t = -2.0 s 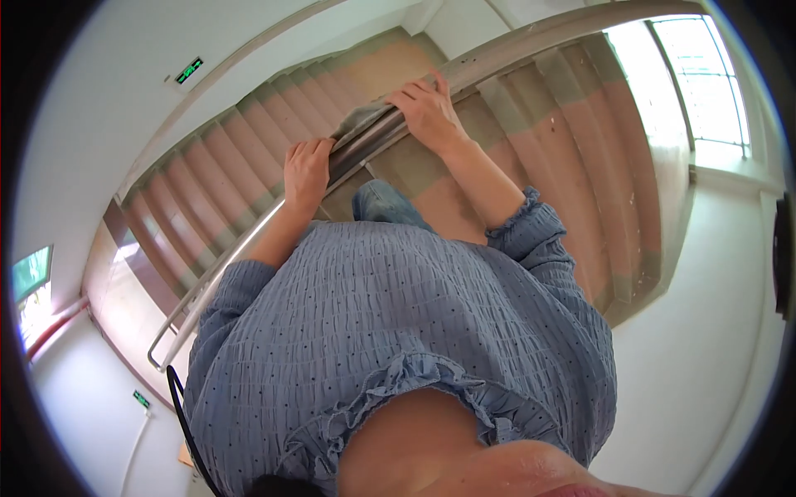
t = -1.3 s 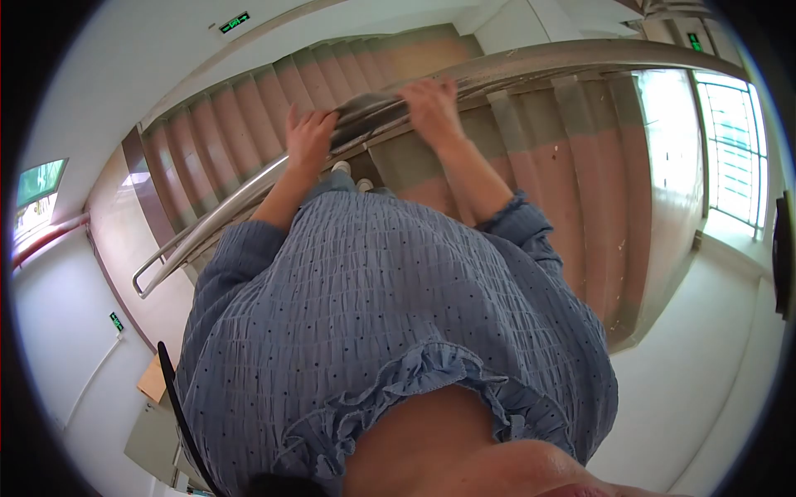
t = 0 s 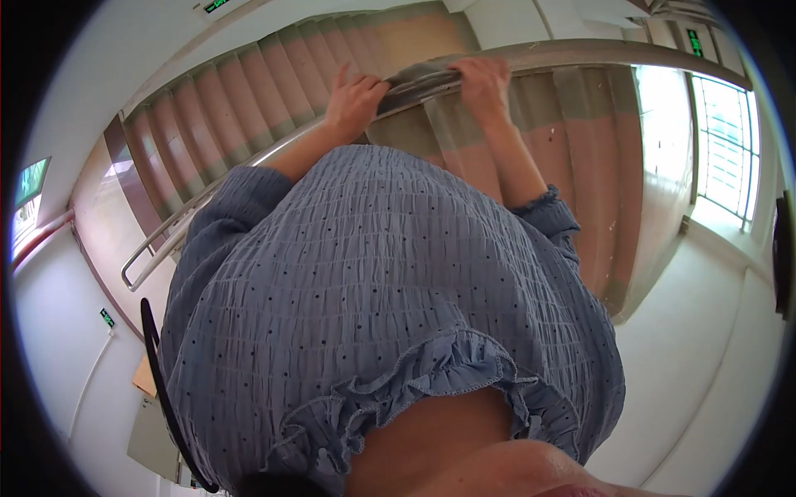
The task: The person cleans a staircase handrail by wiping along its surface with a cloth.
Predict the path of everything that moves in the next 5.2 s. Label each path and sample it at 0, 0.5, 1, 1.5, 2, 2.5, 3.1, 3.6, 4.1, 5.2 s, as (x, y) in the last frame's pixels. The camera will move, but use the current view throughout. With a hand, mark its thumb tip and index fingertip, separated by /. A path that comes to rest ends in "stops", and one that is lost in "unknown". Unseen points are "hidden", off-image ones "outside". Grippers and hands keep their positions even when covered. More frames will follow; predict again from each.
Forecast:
gray cleaning cloth: (420, 73) (397, 86) (396, 85) (419, 77) (424, 72) (407, 78) (413, 77) (432, 63) (425, 66) (420, 63)
left hand: (371, 93)/(384, 86) (349, 108)/(356, 106) (347, 105)/(355, 100) (369, 97)/(379, 89) (373, 89)/(384, 80) (362, 98)/(367, 95) (365, 105)/(371, 92) (385, 92)/(386, 82) (374, 94)/(381, 89) (367, 88)/(376, 78)
right hand: (464, 72)/(450, 67) (441, 96)/(428, 92) (433, 97)/(422, 93) (463, 86)/(448, 74) (472, 77)/(455, 67) (449, 90)/(439, 87) (458, 83)/(452, 76) (478, 70)/(474, 61) (464, 75)/(455, 69) (469, 64)/(458, 55)

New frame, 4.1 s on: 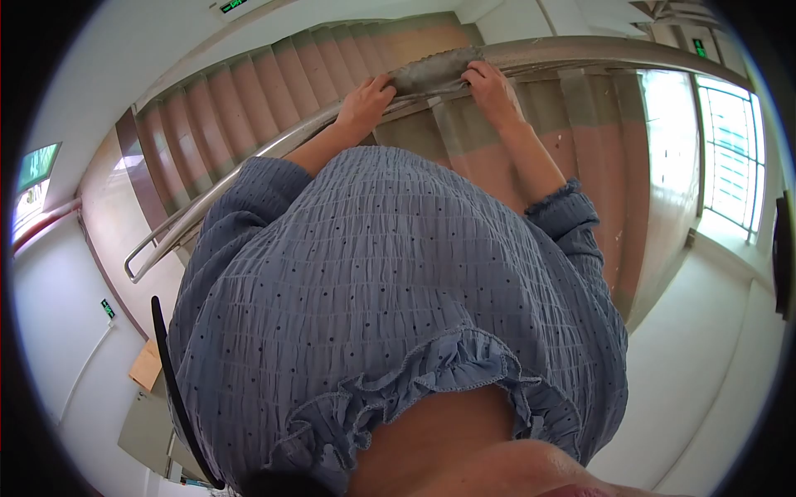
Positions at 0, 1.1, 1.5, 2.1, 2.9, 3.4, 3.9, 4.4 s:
gray cleaning cloth: (434, 72) (429, 69) (424, 75) (432, 90) (409, 88) (404, 77) (421, 68) (492, 69)
left hand: (383, 99)/(390, 94) (377, 93)/(386, 83) (369, 102)/(383, 88) (383, 113)/(395, 106) (359, 119)/(369, 104) (354, 107)/(367, 94) (368, 90)/(385, 76) (437, 76)/(457, 67)
right hand: (472, 82)/(463, 76) (477, 71)/(466, 62) (470, 84)/(457, 74) (474, 108)/(469, 103) (452, 98)/(445, 95) (447, 84)/(439, 82) (469, 73)/(458, 68) (541, 76)/(530, 65)

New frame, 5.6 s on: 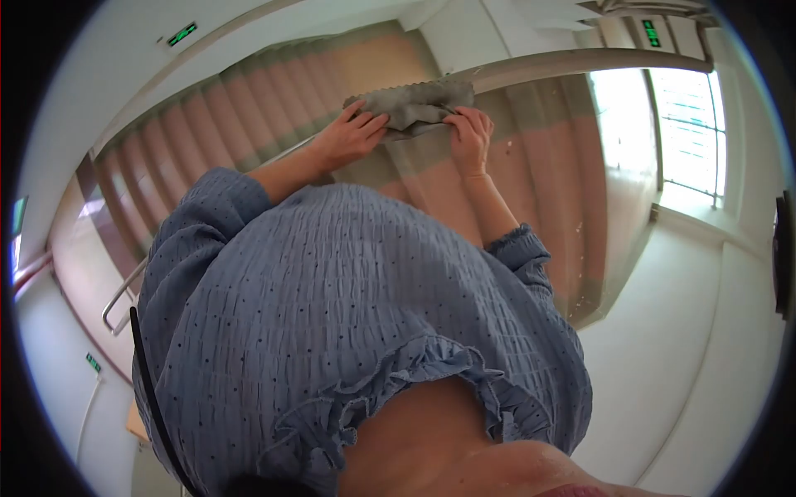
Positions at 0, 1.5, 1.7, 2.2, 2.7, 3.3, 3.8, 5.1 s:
gray cleaning cloth: (414, 106) (382, 71) (387, 88) (384, 99) (381, 98) (392, 97) (376, 91) (363, 95)
left hand: (370, 138)/(381, 128) (328, 99)/(347, 80) (336, 124)/(352, 111) (337, 132)/(341, 123) (336, 120)/(339, 113) (348, 118)/(351, 112) (327, 125)/(332, 117) (320, 116)/(334, 104)
right hand: (456, 123)/(451, 118) (427, 75)/(413, 57) (432, 100)/(423, 88) (431, 95)/(421, 84) (424, 88)/(419, 80) (436, 100)/(430, 90) (417, 96)/(407, 84) (404, 80)/(387, 76)

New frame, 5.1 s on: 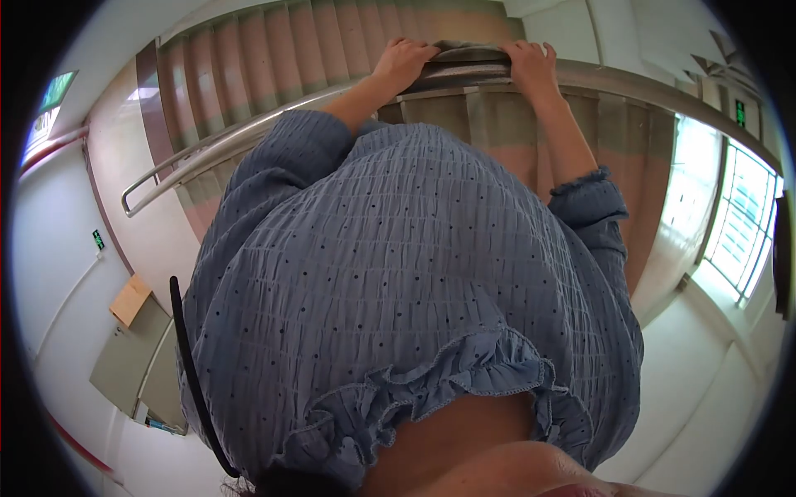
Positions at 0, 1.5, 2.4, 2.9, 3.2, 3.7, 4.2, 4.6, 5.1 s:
gray cleaning cloth: (469, 52) (476, 59) (500, 46) (556, 47) (646, 60) (577, 50) (503, 53) (530, 46) (511, 53)
left hand: (417, 57)/(435, 50) (421, 69)/(443, 61) (453, 42)/(469, 42) (526, 36)/(541, 39) (621, 34)/(631, 38) (535, 30)/(553, 33) (478, 54)/(494, 59) (522, 67)/(532, 67) (502, 78)/(504, 74)
right hand: (516, 54)/(499, 43) (509, 76)/(507, 62) (524, 74)/(524, 69) (560, 80)/(567, 75) (641, 88)/(650, 86) (584, 79)/(590, 73) (509, 77)/(512, 68) (516, 60)/(517, 52) (497, 56)/(494, 47)

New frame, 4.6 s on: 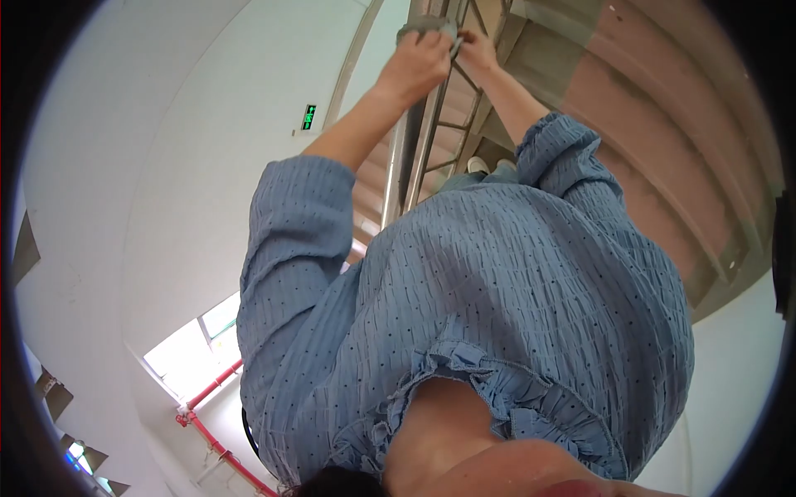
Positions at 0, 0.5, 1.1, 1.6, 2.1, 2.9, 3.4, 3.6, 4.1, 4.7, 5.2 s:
gray cleaning cloth: (430, 31) (435, 51) (439, 93) (423, 104) (414, 39) (412, 34) (403, 106) (402, 90) (404, 143) (419, 96) (408, 161)
left hand: (434, 63)/(440, 51) (448, 79)/(447, 73) (448, 128)/(444, 121) (432, 144)/(427, 129) (414, 77)/(397, 50) (412, 78)/(393, 50) (401, 145)/(389, 121) (401, 121)/(389, 102) (403, 163)/(388, 146) (408, 127)/(400, 108) (405, 182)/(397, 168)
right hand: (455, 40)/(448, 34) (442, 59)/(432, 57) (449, 89)/(437, 85) (435, 85)/(429, 84) (428, 26)/(419, 16) (425, 10)/outside (409, 81)/(399, 78) (405, 68)/(400, 63) (409, 125)/(401, 119) (427, 76)/(420, 71) (410, 141)/(410, 140)

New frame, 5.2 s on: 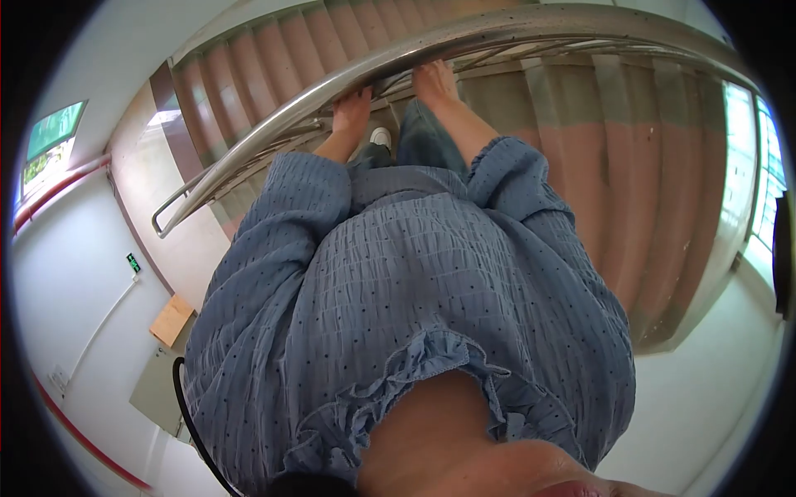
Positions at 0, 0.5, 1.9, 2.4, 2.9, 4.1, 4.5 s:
gray cleaning cloth: (392, 82) (406, 80) (383, 96) (544, 57) (638, 67) (613, 21) (613, 22)
left hand: (367, 97)/(371, 79) (380, 96)/(382, 79) (348, 111)/(349, 100) (504, 62)/(509, 53) (606, 72)/(610, 72) (564, 4)/outside (569, 5)/(572, 8)
right hand: (418, 68)/(416, 67) (433, 69)/(431, 67) (405, 73)/(399, 67) (581, 50)/(573, 42) (669, 74)/(666, 63) (624, 49)/(630, 38) (629, 44)/(636, 33)

